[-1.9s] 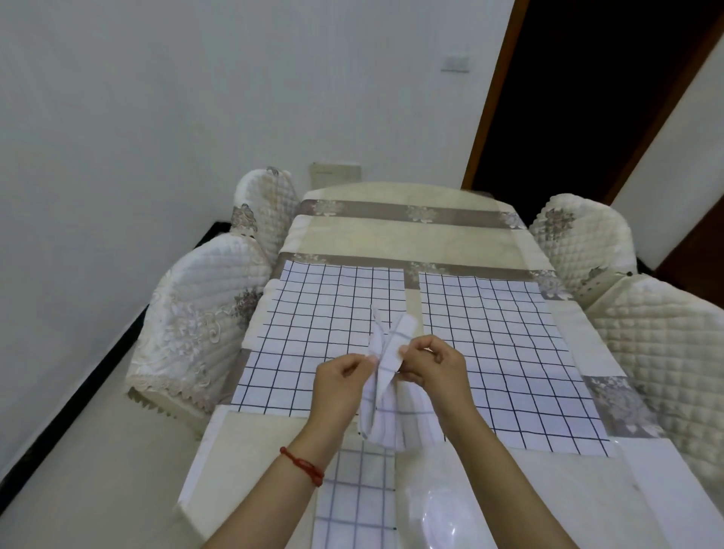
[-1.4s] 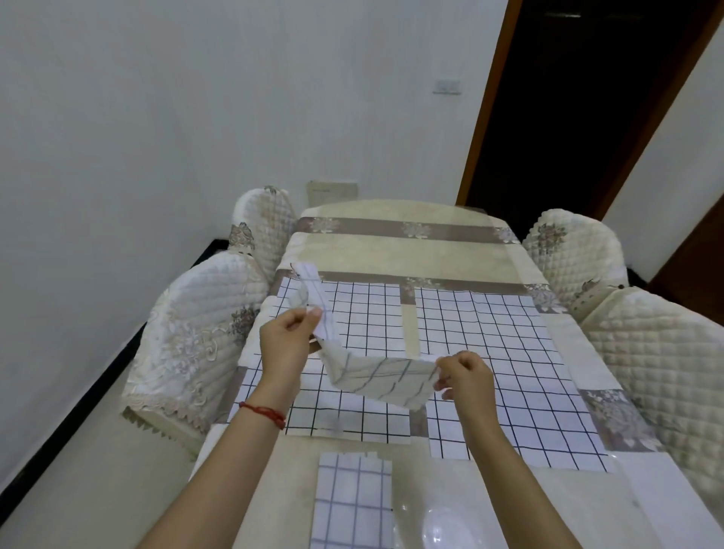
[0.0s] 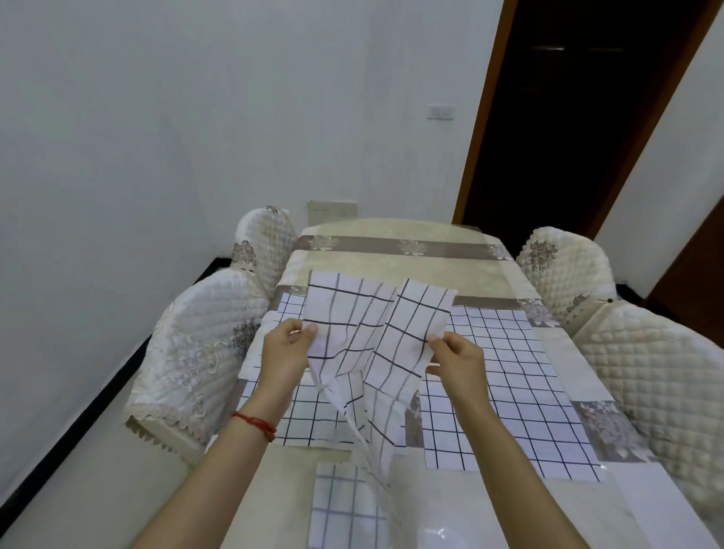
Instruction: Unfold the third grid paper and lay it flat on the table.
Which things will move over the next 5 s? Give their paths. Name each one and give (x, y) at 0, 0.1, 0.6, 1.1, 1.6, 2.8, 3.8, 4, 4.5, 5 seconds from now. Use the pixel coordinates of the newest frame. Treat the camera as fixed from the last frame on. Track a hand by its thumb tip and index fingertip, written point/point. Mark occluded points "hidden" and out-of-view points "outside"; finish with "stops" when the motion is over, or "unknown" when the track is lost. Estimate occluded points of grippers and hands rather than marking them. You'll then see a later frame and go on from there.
white grid-patterned sheet: (369, 364) (370, 375) (303, 419) outside outside outside (173, 213) (198, 202) (243, 200) (299, 218)
left hand: (314, 324)/(318, 333) (291, 331)/(297, 341) (146, 399)/(154, 415) outside outside outside (169, 187)/(168, 186) (206, 179)/(203, 178) (276, 172)/(272, 172) (333, 188)/(330, 190)
right hand: (430, 336)/(429, 355) (448, 342)/(455, 362) (424, 345)/(430, 378) (127, 420)/(130, 461) outside (78, 259)/(71, 269) (215, 219)/(213, 226) (233, 211)/(231, 220) (276, 217)/(272, 223) (326, 243)/(325, 247)

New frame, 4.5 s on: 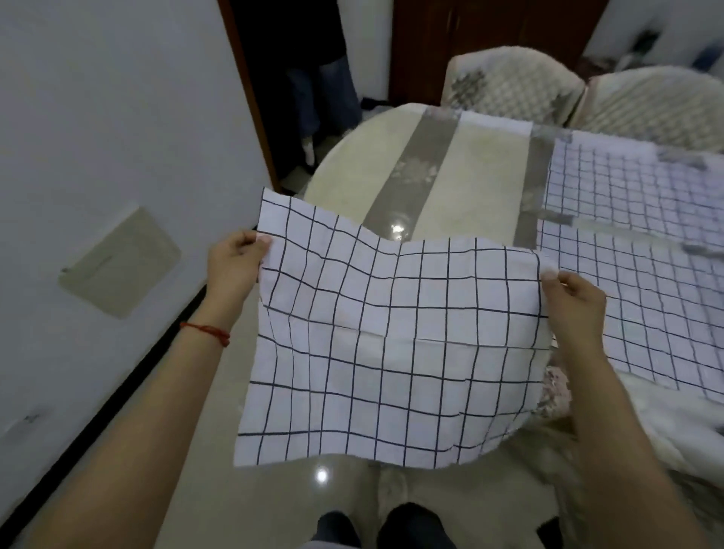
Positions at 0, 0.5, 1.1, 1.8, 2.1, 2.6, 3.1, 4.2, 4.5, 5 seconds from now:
white grid-patterned sheet: (387, 338) (412, 265) (412, 246) (415, 249) stops
left hand: (268, 233)/(271, 242) (329, 173)/(329, 179) (353, 177)/(353, 181) (352, 190)/(347, 198) (354, 188)/(347, 198) (351, 189)/(345, 196) (409, 208)/(403, 203) (411, 216)/(406, 203) stops
right hand: (543, 269)/(531, 286) (536, 230)/(528, 238) (513, 225)/(507, 233) (507, 223)/(517, 219) (510, 222)/(516, 217) (506, 226)/(513, 221) (434, 216)/(441, 213) (429, 211)/(439, 202) (460, 211)/(477, 207) (455, 239)/(470, 235)

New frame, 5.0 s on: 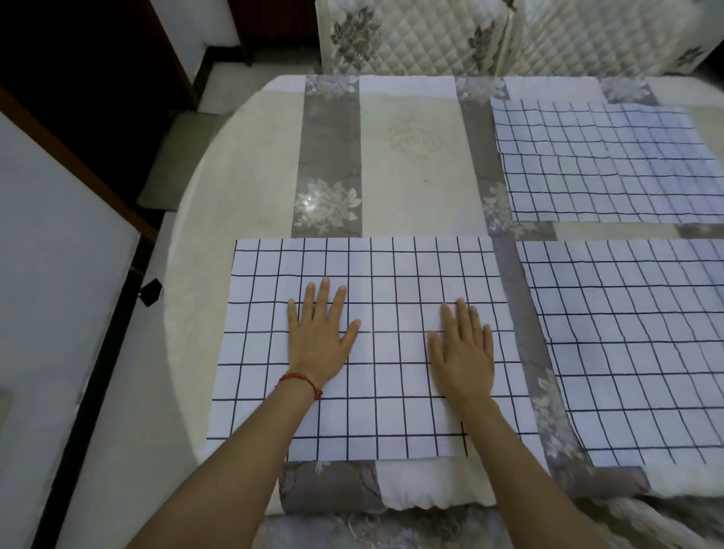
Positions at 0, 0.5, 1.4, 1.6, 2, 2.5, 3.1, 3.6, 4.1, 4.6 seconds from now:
left hand: (357, 321)/(339, 282) (388, 338)/(381, 311) outside outside outside outside outside outside outside outside
right hand: (434, 333)/(445, 303) (473, 347)/(482, 321) outside outside outside outside outside outside outside outside

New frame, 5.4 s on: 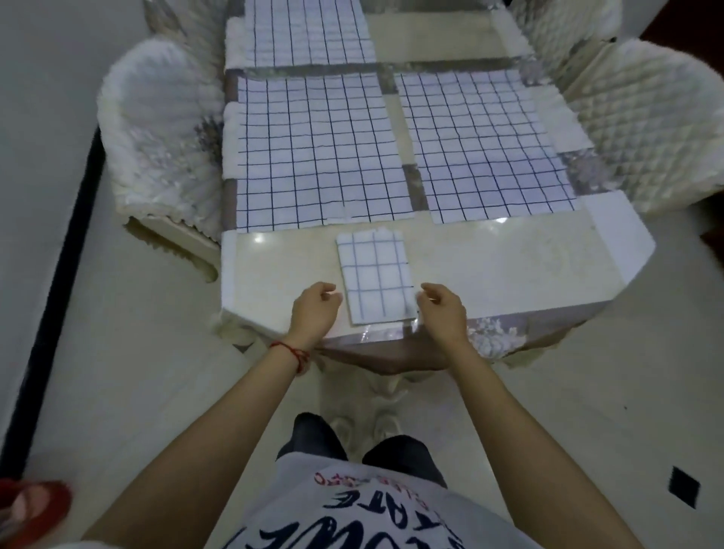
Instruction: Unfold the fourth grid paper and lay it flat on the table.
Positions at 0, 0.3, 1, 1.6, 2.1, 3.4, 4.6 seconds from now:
white grid-patterned sheet: (377, 276) (375, 275) (393, 228) (390, 23) (372, 55) outside outside
left hand: (339, 292)/(334, 287) (358, 285)/(352, 291) (365, 226)/(371, 215) (411, 18)/outside outside outside outside
right hand: (419, 293)/(421, 286) (405, 295)/(416, 286) (424, 201)/(418, 201) (369, 46)/(345, 27) outside outside outside

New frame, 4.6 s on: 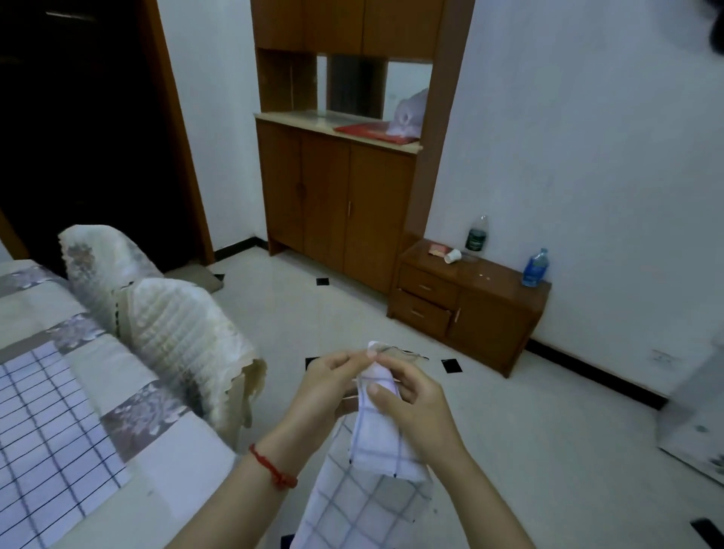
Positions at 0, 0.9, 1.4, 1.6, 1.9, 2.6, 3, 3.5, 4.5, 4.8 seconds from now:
white grid-patterned sheet: (373, 458) (392, 260) (362, 238) (329, 229) (286, 203) (183, 171) (135, 173) (29, 209) outside outside
left hand: (377, 353)/(386, 356) (395, 220)/(400, 221) (354, 195)/(351, 202) (316, 188)/(315, 196) (246, 173)/(246, 178) (122, 168)/(125, 171) (66, 172)/(63, 175) outside outside outside
right hand: (367, 383)/(370, 350) (398, 220)/(395, 210) (358, 195)/(366, 199) (329, 192)/(330, 190) (289, 173)/(286, 165) (166, 137)/(162, 134) (82, 148)/(77, 147) outside outside outside

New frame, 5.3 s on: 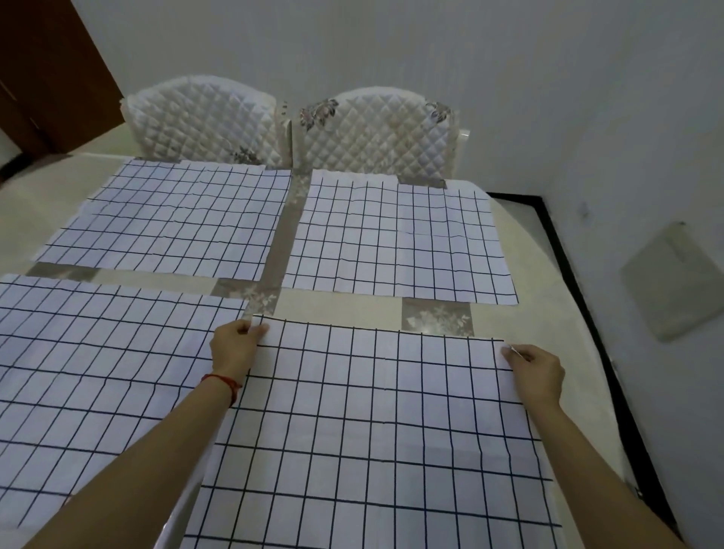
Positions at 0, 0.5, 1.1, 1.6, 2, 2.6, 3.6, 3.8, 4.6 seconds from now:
white grid-patterned sheet: (376, 436) (378, 425) (381, 400) (382, 407) (379, 418) stops
left hand: (267, 323)/(258, 339) (271, 314)/(265, 330) (278, 298)/(269, 313) (278, 305)/(267, 319) (304, 307)/(281, 294) (383, 359)/(372, 346) (389, 366)/(377, 330) (383, 365)/(371, 338) outside
right hand: (506, 346)/(507, 348) (513, 337)/(512, 344) (509, 320)/(512, 329) (510, 326)/(518, 333) (504, 319)/(519, 315) (452, 339)/(466, 316) (455, 425)/(463, 402) (470, 437)/(481, 404) outside

